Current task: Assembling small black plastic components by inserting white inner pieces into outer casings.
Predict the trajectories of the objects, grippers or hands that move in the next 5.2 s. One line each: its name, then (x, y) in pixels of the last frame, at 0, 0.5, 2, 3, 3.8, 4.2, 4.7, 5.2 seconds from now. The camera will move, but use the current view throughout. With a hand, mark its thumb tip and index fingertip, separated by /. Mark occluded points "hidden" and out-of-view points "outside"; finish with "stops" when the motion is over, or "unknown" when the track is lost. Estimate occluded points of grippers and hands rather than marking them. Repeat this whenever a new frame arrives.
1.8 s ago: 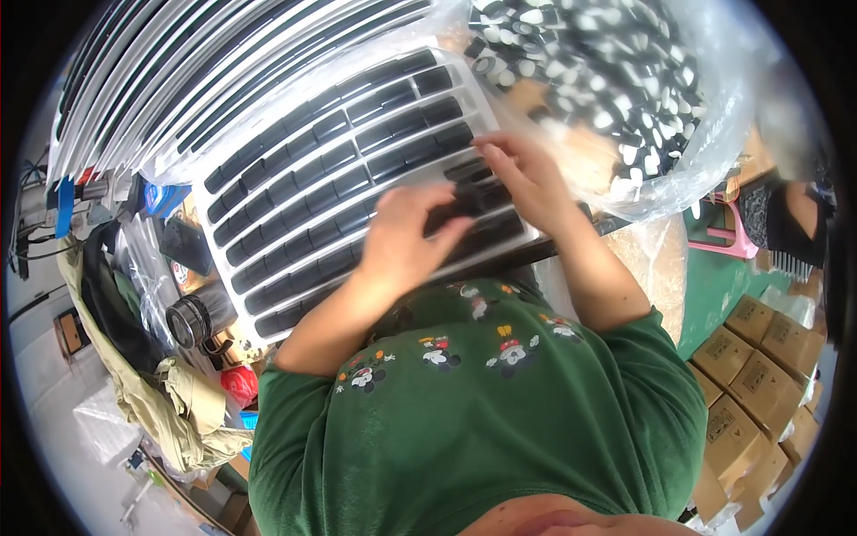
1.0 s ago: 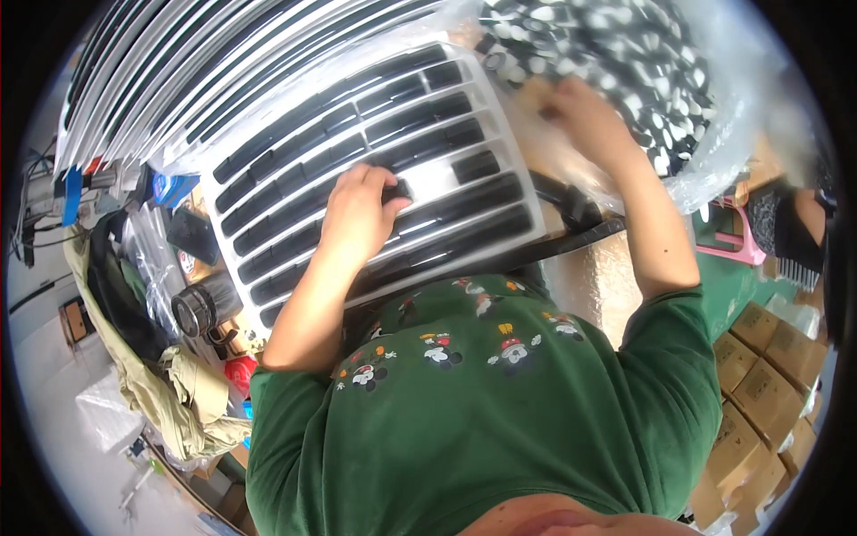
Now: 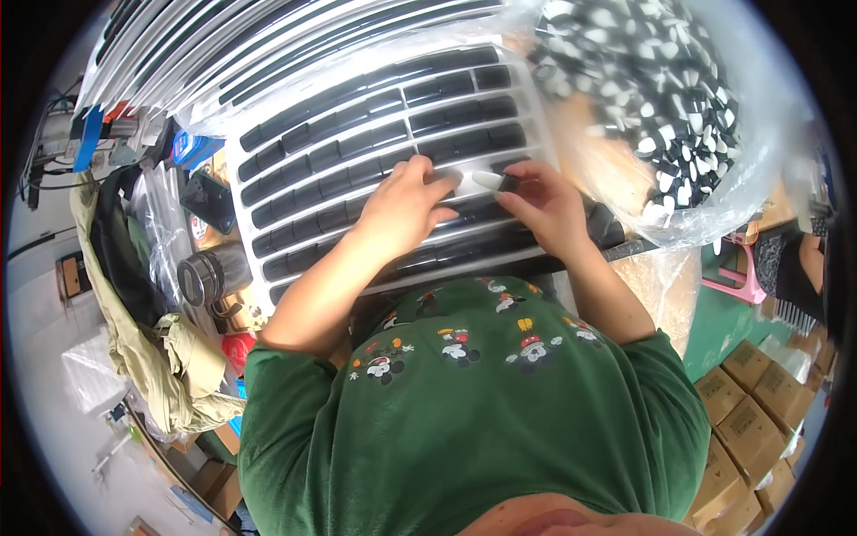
black plastic casing: (439, 181) (444, 193) (488, 250) (520, 257) (507, 236) (478, 179) stops
white insert with black base: (493, 181) (477, 197) hidden hidden hidden hidden hidden hidden
black plastic casing: hidden hidden (390, 196) (390, 196) (390, 196) (394, 197) (399, 199) (452, 220)
white insert with black base: hidden hidden hidden hidden hidden hidden (517, 157) (476, 212)
left hand: (445, 212)/(452, 178) (440, 211)/(431, 176) (482, 261)/(488, 229) (502, 275)/(511, 239) (489, 253)/(487, 220) (454, 197)/(446, 166) (410, 213)/(399, 184) (460, 243)/(453, 206)
right hand: (503, 201)/(508, 172) (494, 215)/(497, 186) (523, 211)/(469, 187) (542, 175)/(487, 209) (520, 176)/(505, 173) (595, 125)/(614, 129) (532, 162)/(542, 136) (478, 239)/(470, 188)

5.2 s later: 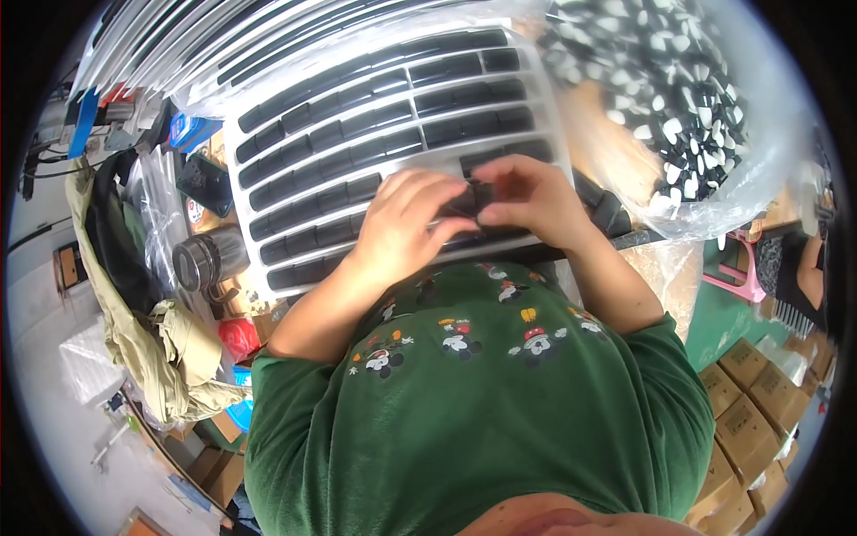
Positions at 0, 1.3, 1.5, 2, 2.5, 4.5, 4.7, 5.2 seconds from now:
black plastic casing: (458, 202) (468, 181) (452, 165) (445, 167) stops
black plastic casing: hidden hidden hidden (370, 187) (412, 187) (408, 172) (380, 183) (456, 182)
white insert with black base: hidden hidden hidden (623, 116) (464, 173) hidden hidden hidden
left hand: (465, 227)/(460, 188) (475, 203)/(468, 169) (453, 184)/(442, 154) (375, 201)/(369, 175) (405, 200)/(407, 178) (368, 166)/(402, 139) (332, 172)/(385, 142) (427, 156)/(452, 152)
right hand: (484, 223)/(477, 170) (584, 115)/(583, 106) (621, 109)/(635, 106) (623, 119)/(633, 110) (485, 189)/(483, 157) (748, 477)/(696, 494) (745, 383)/(683, 400) (485, 75)/(427, 90)

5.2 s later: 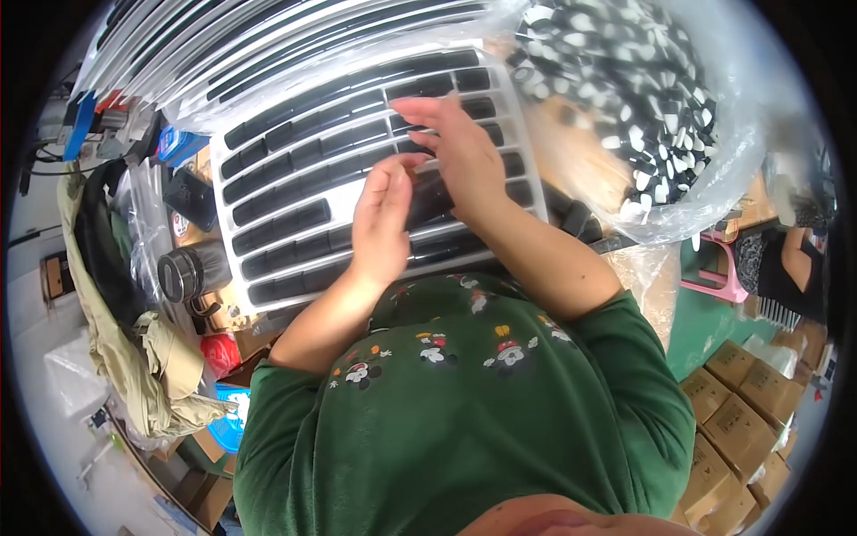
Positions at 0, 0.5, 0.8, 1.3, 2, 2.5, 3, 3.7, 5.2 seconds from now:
black plastic casing: (426, 194) (386, 189) (369, 188) (376, 193) stops
black plastic casing: hidden hidden hidden hidden (320, 213) (364, 220) (447, 223) (336, 209) hidden
white insert with black base: hidden hidden hidden (590, 113) (409, 199) (385, 206) hidden hidden hidden
black plastic casing: hidden hidden hidden hidden hidden (279, 226) (279, 226) hidden (338, 238)
left hand: (399, 170)/(424, 167) (444, 217)/(444, 226) (383, 203)/(374, 192) (374, 211)/(363, 194) (323, 229)/(325, 198) (376, 233)/(366, 191) (446, 243)/(440, 191) (343, 225)/(336, 196) (364, 247)/(338, 197)
right hand: (453, 93)/(400, 109) (444, 155)/(402, 181) (554, 113)/(556, 96) (584, 124)/(585, 101) (423, 209)/(417, 182) (395, 219)/(391, 192) (436, 187)/(400, 181) (552, 86)/(554, 82) (392, 228)/(379, 207)

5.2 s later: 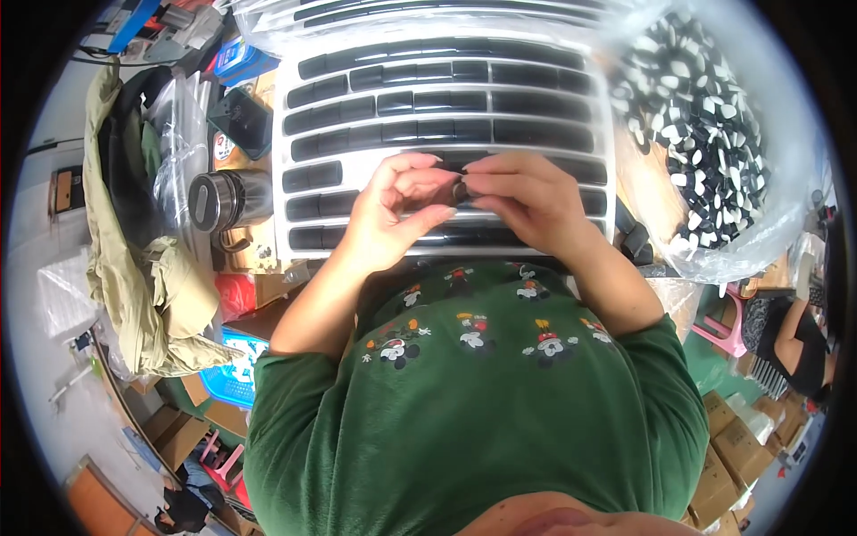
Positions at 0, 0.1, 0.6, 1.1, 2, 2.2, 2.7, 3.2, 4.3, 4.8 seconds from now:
black plastic casing: (435, 197) (449, 195) (477, 187) (496, 198) (381, 162) (376, 169) stops
black plastic casing: (325, 174) (325, 174) (325, 174) (325, 174) hidden hidden (327, 176) (434, 174) (462, 189) (392, 179)
white insert with black base: hidden hidden hidden hidden hidden hidden (632, 133) (500, 165) hidden hidden
left hand: (442, 214)/(428, 155) (453, 206)/(451, 163) (459, 177)/(469, 145) (513, 224)/(484, 153) (369, 181)/(391, 164) (367, 188)/(381, 165) (332, 192)/(334, 168) (429, 196)/(416, 155) (443, 161)/(469, 151) (343, 180)/(339, 163)
right hand: (483, 202)/(481, 177) (486, 201)/(476, 179) (484, 221)/(490, 150) (491, 207)/(496, 151) (643, 139)/(652, 148) (638, 139)/(648, 150) (625, 144)/(639, 126) (516, 175)/(525, 153) (473, 219)/(485, 159) (639, 129)/(650, 115)

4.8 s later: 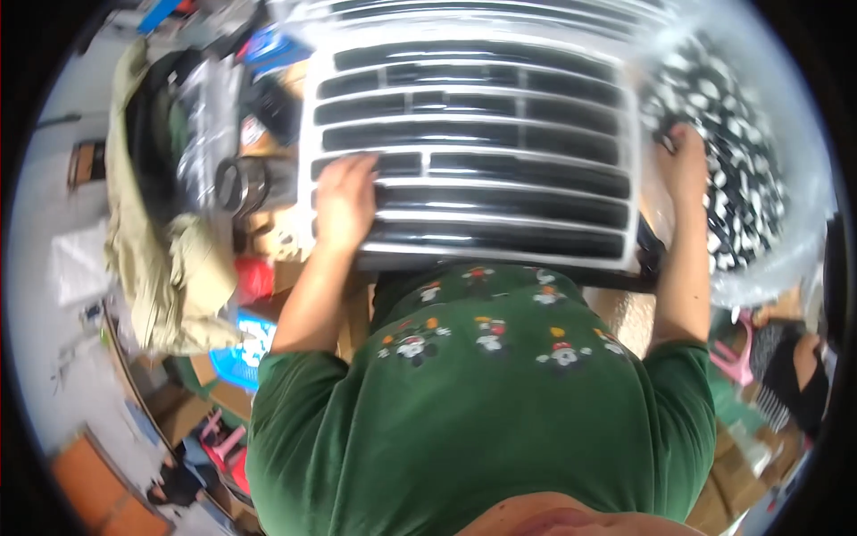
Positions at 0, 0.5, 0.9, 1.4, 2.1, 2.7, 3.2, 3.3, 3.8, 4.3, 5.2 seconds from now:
black plastic casing: (420, 178) (362, 169) (362, 169) (362, 169) (362, 169) (362, 169) (362, 169) (362, 169) (362, 169) hidden hidden
black plastic casing: (324, 168) (322, 165) (320, 163) (470, 195) (475, 174) (382, 173) (332, 176) (335, 181) hidden hidden hidden
white insert with black base: hidden (680, 143) (642, 144) (500, 174) hidden hidden hidden hidden hidden hidden hidden
left hand: (370, 176)/(368, 158) (329, 180)/(338, 159) (340, 169)/(334, 136) (492, 210)/(477, 131) (496, 184)/(484, 143) (349, 159)/(350, 141) (335, 195)/(331, 167) (336, 193)/(334, 168) (339, 159)/(333, 158) (425, 136)/(421, 128) (613, 186)/(623, 144)
right hand: (663, 145)/(674, 131) (684, 145)/(686, 135) (640, 160)/(649, 140) (516, 179)/(513, 156) (488, 226)/(492, 158) (639, 169)/(655, 146) (691, 172)/(699, 157) (689, 173)/(697, 159) (682, 162)/(690, 154) (660, 120)/(665, 135) (620, 184)/(642, 152)

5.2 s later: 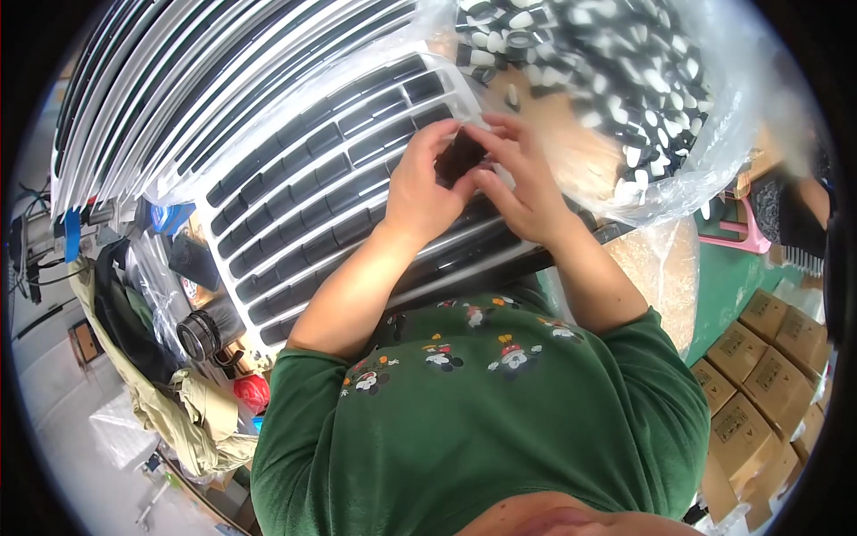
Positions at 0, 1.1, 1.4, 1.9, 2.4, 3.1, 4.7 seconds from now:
black plastic casing: (458, 158) (480, 178) hidden hidden hidden hidden hidden
black plastic casing: (431, 117) (431, 117) (439, 115) (442, 132) (486, 175) (531, 177) hidden
left hand: (479, 174)/(459, 129) (473, 158)/(470, 143) (446, 130)/(443, 109) (462, 153)/(445, 118) (503, 203)/(475, 167) (452, 176)/(444, 148) (497, 229)/(493, 193)
right hand: (478, 172)/(479, 125) (496, 212)/(507, 154) (546, 162)/(548, 116) (504, 123)/(498, 104) (524, 159)/(472, 137) (526, 209)/(526, 143) (505, 241)/(466, 185)

